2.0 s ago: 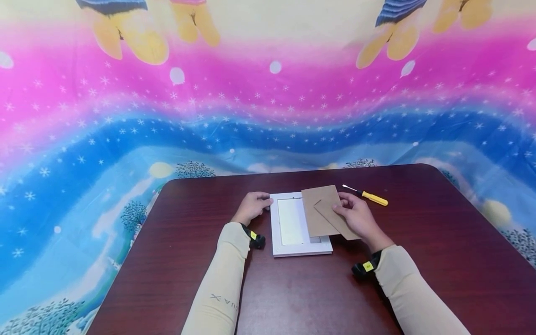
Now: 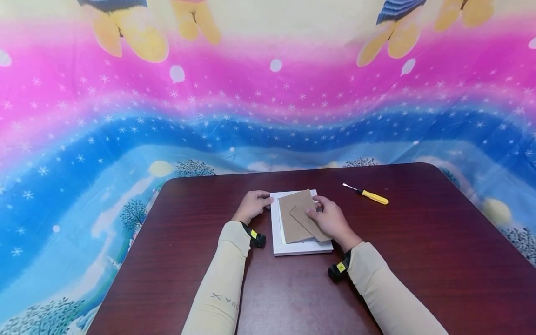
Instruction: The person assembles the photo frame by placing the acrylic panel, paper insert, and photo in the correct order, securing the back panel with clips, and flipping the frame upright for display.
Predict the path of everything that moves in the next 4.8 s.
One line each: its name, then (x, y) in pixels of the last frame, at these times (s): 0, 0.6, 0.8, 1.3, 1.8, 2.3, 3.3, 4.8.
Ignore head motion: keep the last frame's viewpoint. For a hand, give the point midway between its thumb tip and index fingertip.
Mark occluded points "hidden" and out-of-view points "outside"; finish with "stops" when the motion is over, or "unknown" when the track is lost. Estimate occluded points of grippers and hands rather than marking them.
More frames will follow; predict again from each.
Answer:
right hand: (313, 204) (313, 205) (312, 205) (309, 207) (308, 214) (307, 216) (308, 216) (306, 229)

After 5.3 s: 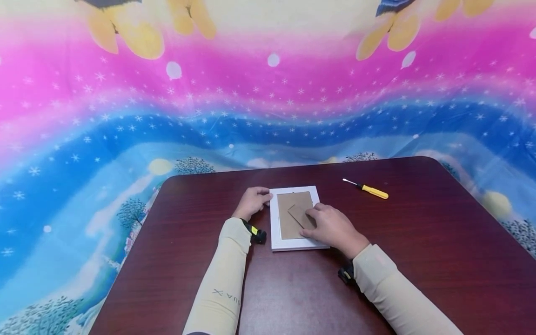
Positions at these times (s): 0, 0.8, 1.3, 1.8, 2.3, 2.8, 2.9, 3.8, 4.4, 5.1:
right hand: (307, 225) (308, 226) (309, 226) (309, 227) (309, 228) (309, 228) (309, 228) (310, 229) (314, 218) (324, 203)

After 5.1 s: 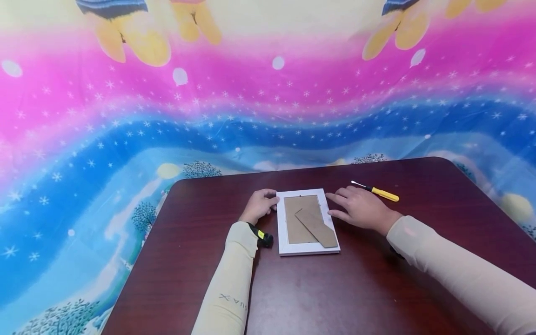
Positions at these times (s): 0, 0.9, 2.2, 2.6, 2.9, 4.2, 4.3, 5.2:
yellow-handled screwdriver: (376, 191) (376, 191) (371, 189) (371, 189) (372, 190) (368, 189) (367, 190) (357, 193)
right hand: (332, 206) (342, 196) (366, 188) (367, 187) (369, 186) (364, 188) (362, 189) (353, 190)

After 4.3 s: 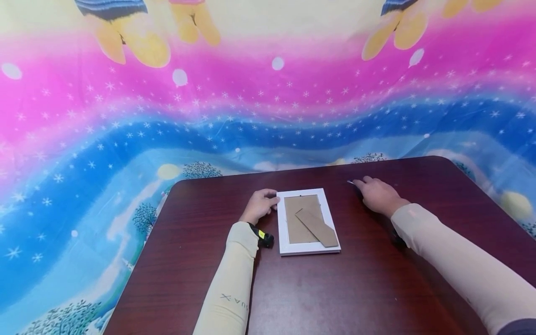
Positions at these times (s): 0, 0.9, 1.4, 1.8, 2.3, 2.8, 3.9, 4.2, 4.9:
yellow-handled screwdriver: (367, 189) (357, 192) (352, 193) (347, 194) (342, 195) (337, 195) (324, 196) (321, 196) (319, 196)
right hand: (362, 188) (353, 190) (347, 191) (343, 192) (336, 192) (330, 193) (316, 196) stops

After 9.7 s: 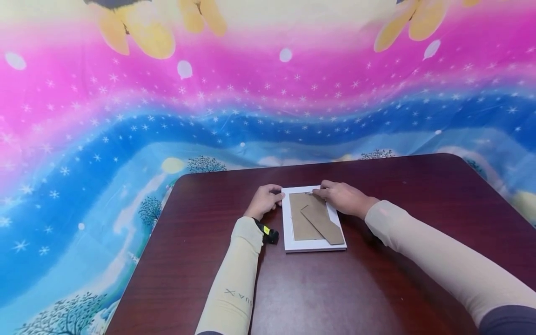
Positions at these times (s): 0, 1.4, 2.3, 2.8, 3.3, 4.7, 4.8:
yellow-handled screwdriver: (327, 195) (336, 201) (340, 206) (343, 208) (343, 211) (341, 214) (340, 214)
right hand: (319, 198) (329, 200) (331, 203) (333, 205) (332, 207) (331, 211) (330, 211)

